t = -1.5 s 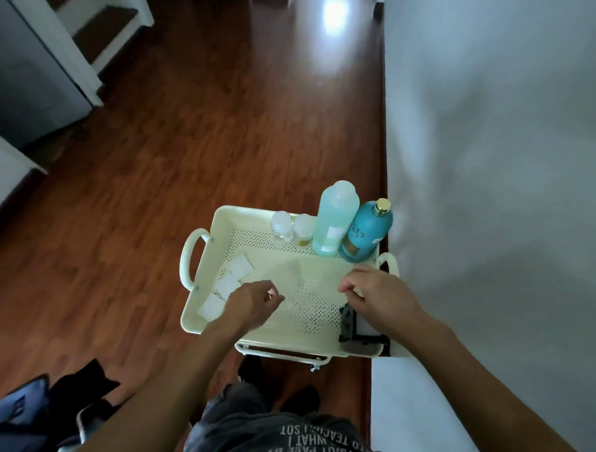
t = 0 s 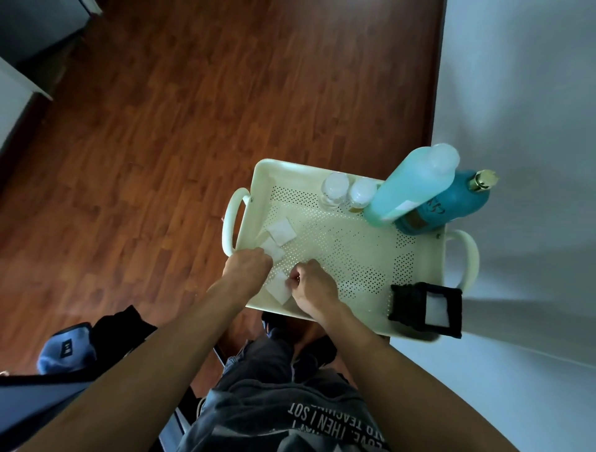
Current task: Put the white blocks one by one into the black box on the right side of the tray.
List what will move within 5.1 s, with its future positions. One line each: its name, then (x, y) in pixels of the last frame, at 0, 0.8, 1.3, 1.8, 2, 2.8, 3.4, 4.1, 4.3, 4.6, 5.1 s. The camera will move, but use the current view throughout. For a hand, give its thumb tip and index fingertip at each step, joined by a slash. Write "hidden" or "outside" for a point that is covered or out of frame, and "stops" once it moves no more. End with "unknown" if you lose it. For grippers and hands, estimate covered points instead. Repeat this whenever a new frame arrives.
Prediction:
white square pad: (278, 287) (382, 256) (464, 310) (441, 316) (443, 319) (445, 321) hidden hidden hidden hidden hidden
white square pad: hidden (327, 284) (387, 307) (390, 307) (395, 303) (443, 288) (440, 314) (435, 307) stops
left hand: (252, 266)/(258, 265) (322, 264)/(316, 267) (377, 287)/(368, 294) (379, 288)/(372, 295) (386, 285)/(378, 291) (436, 268)/(429, 273) (450, 295)/(441, 289) (409, 279)/(404, 278) (377, 278)/(373, 277) (320, 278)/(317, 273) (273, 266)/(268, 261)
right hand: (288, 276)/(294, 274) (395, 250)/(400, 257) (482, 313)/(480, 321) (456, 320)/(458, 324) (453, 327)/(452, 330) (460, 333)/(450, 324) (474, 353)/(462, 339) (451, 323)/(439, 310) (456, 297)/(449, 290) (386, 273)/(382, 263) (311, 252)/(314, 243)

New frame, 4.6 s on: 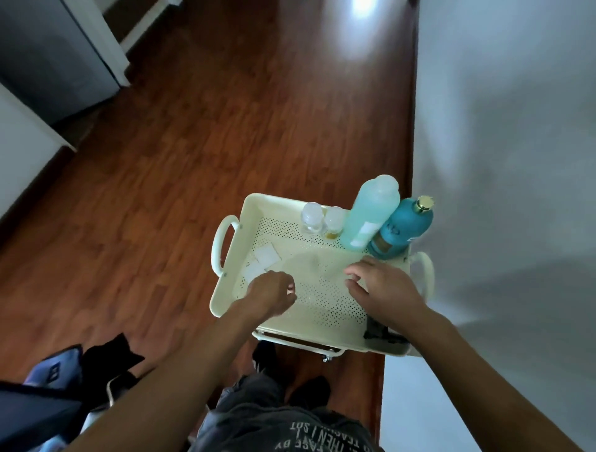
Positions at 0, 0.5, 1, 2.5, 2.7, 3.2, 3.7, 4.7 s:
white square pad: (267, 255) (267, 255) (267, 255) (357, 262) (401, 285) (398, 318) (398, 319) hidden
white square pad: (253, 272) (253, 272) (256, 268) (307, 287) (325, 283) (360, 284) (376, 281) (410, 320)
left hand: (296, 292)/(294, 288) (256, 284)/(252, 280) (250, 278)/(253, 277) (302, 284)/(299, 285) (322, 288)/(319, 288) (360, 294)/(356, 293) (375, 291)/(369, 291) (405, 324)/(405, 324)
right hand: (347, 279)/(345, 273) (289, 269)/(292, 263) (274, 250)/(280, 250) (367, 266)/(370, 268) (412, 291)/(415, 295) (410, 326)/(410, 330) (409, 340)/(391, 327) (447, 340)/(437, 330)

